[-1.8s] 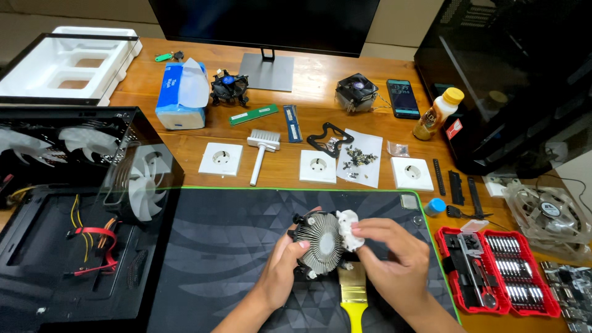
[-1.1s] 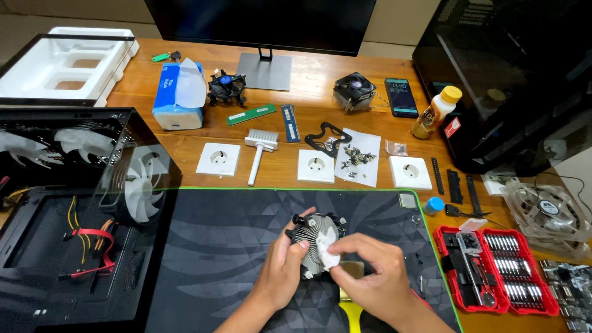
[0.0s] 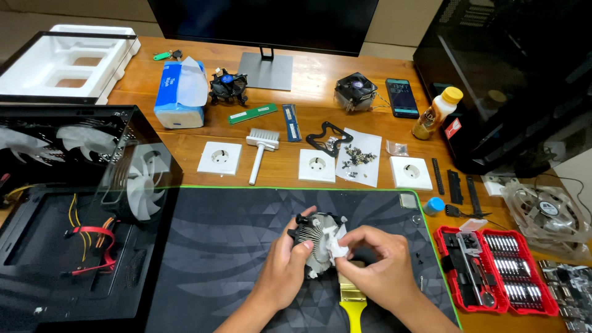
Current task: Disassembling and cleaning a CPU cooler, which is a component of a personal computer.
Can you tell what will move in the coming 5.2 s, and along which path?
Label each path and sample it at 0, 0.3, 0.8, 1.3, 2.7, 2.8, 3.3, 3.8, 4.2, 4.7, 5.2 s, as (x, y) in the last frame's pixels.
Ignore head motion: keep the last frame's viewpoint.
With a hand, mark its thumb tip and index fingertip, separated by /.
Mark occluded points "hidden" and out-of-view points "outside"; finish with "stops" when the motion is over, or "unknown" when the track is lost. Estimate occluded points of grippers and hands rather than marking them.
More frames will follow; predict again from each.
round finned CPU cooler: (318, 243) (318, 243) (315, 242) (318, 243) (322, 245) (321, 246) (321, 247) (321, 245) (317, 247) (316, 254) (296, 230)
crumpled white tissue: (337, 242) (331, 246) (329, 250) (337, 242) (336, 239) (339, 234) (336, 237) (355, 227) (397, 218) (369, 241) (347, 259)
left hand: (306, 241)/(317, 209) (307, 241)/(318, 211) (305, 240)/(316, 209) (306, 243)/(318, 210) (314, 246)/(322, 214) (316, 248)/(323, 214) (315, 246)/(322, 214) (304, 243)/(323, 211) (292, 242)/(324, 211) (304, 257)/(324, 210) (291, 239)/(294, 194)
right hand: (341, 254)/(340, 248) (339, 257)/(337, 252) (336, 263)/(335, 257) (339, 252)/(341, 249) (341, 253)/(345, 247) (345, 248)/(353, 243) (344, 250)/(351, 248) (355, 234)/(368, 225) (400, 221)/(413, 213) (362, 258)/(371, 255) (351, 331)/(350, 310)

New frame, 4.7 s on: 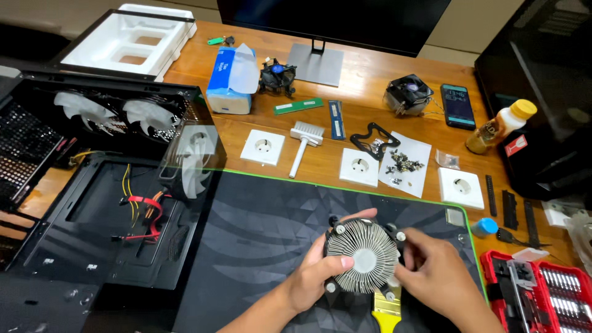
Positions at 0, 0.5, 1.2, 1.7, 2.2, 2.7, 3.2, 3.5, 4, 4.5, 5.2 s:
round finned CPU cooler: (362, 257) (341, 229) (346, 229) (346, 229) (347, 231) (349, 236) (350, 237) (346, 232) (345, 229) (347, 236) (355, 248)
crumpled white tissue: (417, 253) (386, 267) (394, 280) stops
yellow-handled paintbrush: (387, 315) (388, 320) (424, 312) (404, 312) (419, 290) (420, 280) (425, 255) (420, 252) (422, 256) (422, 264) (451, 265)
left hand: (352, 259)/(373, 213) (336, 237)/(341, 191) (334, 229)/(344, 191) (337, 231)/(343, 190) (338, 235)/(348, 193) (335, 233)/(352, 194) (329, 231)/(344, 188) (328, 227)/(341, 187) (325, 217)/(351, 200) (328, 223)/(359, 206) (338, 237)/(372, 219)
right hand: (399, 268)/(411, 266) outside/(379, 318) (433, 324)/(417, 313) (399, 321)/(386, 311) (422, 288)/(406, 284) (413, 262)/(397, 259) (402, 266)/(419, 268) (400, 261)/(411, 265) (403, 260)/(412, 268) (401, 271)/(411, 275) (426, 273)/(440, 269)

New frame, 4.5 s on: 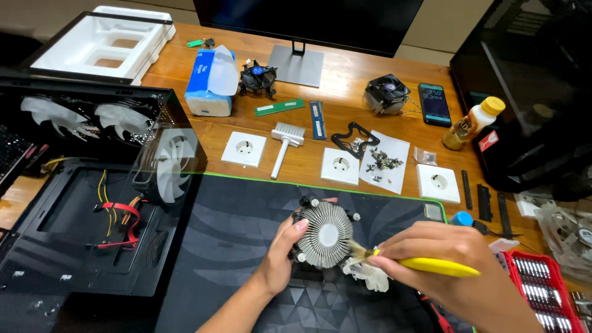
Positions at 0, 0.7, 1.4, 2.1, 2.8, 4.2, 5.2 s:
round finned CPU cooler: (325, 234) (331, 245) (329, 252) (330, 257) (315, 236) (330, 274) (348, 220)
yellow-handled paintbrush: (393, 258) (420, 257) (416, 232) (418, 230) (366, 296) (382, 302) (382, 302)
left hand: (305, 222)/(336, 204) (314, 235)/(349, 217) (307, 224)/(339, 241) (310, 227)/(353, 238) (287, 222)/(329, 205) (308, 223)/(348, 253) (312, 217)/(323, 194)
right hand: (374, 266)/(383, 269) (396, 266)/(408, 261) (381, 230)/(396, 235) (387, 222)/(398, 229) (359, 308)/(345, 300) (347, 250)/(334, 239) (378, 202)/(371, 192)

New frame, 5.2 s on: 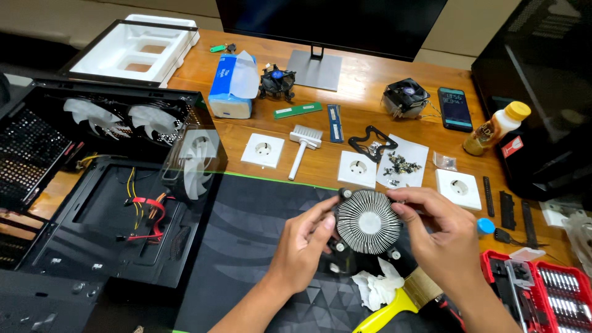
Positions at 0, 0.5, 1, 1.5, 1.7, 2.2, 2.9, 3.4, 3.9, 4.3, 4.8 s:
round finned CPU cooler: (367, 223) (357, 223) (351, 208) (351, 207) (352, 207) (351, 208) (367, 226) (370, 230) (368, 234) stops
left hand: (331, 218)/(342, 196) (331, 215)/(337, 195) (325, 209)/(322, 188) (322, 210)/(322, 186) (322, 210)/(323, 187) (323, 211)/(326, 189) (340, 218)/(344, 199) (344, 223)/(349, 200) (340, 235)/(348, 201) stops
right hand: (398, 206)/(391, 195) (384, 214)/(385, 202) (379, 212)/(377, 194) (381, 205)/(374, 190) (381, 205)/(373, 189) (383, 205)/(376, 190) (351, 255)/(364, 192) (356, 256)/(366, 193) (355, 255)/(366, 200) (353, 250)/(363, 203) (354, 248)/(364, 203)

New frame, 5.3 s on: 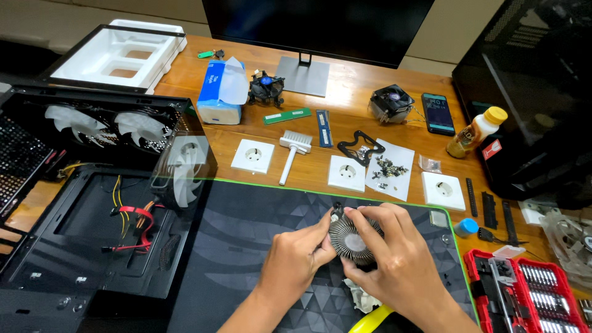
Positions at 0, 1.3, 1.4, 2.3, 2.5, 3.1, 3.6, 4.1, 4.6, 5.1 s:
round finned CPU cooler: (354, 237) (360, 221) (359, 221) (369, 218) (368, 218) (352, 227) (350, 223) (352, 226) (354, 227) (346, 256)
left hand: (329, 238)/(336, 211) (337, 238)/(332, 213) (338, 239)/(333, 214) (346, 244)/(334, 196) (343, 242)/(333, 198) (325, 227)/(328, 204) (333, 233)/(328, 204) (332, 230)/(333, 206) (341, 232)/(334, 209) (340, 236)/(340, 227)
right hand: (345, 250)/(349, 211) (350, 237)/(364, 217) (350, 238)/(365, 219) (354, 232)/(379, 183) (352, 233)/(377, 185) (342, 245)/(355, 206) (344, 241)/(354, 216) (343, 243)/(358, 212) (338, 240)/(370, 203) (358, 239)/(355, 222)

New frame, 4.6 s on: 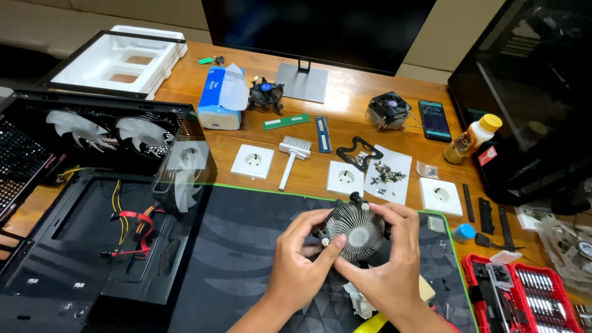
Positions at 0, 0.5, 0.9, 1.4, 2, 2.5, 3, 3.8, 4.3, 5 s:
round finned CPU cooler: (355, 232) (347, 261) (347, 264) (352, 264) (357, 266) (349, 238) (332, 239) (329, 243) (331, 244) (333, 249)
left hand: (343, 237)/(335, 214) (342, 241)/(342, 232) (345, 243)/(344, 239) (352, 250)/(347, 236) (354, 244)/(357, 237) (373, 277)/(334, 203) (348, 253)/(326, 203) (347, 264)/(337, 212) (347, 255)/(338, 210) (342, 263)/(347, 215)
right hand: (339, 245)/(371, 208) (359, 244)/(356, 227) (361, 239)/(353, 229) (368, 237)/(353, 230) (364, 237)/(358, 233) (366, 222)/(365, 216) (352, 232)/(354, 217) (354, 236)/(347, 224) (355, 246)/(346, 224) (359, 252)/(352, 231)

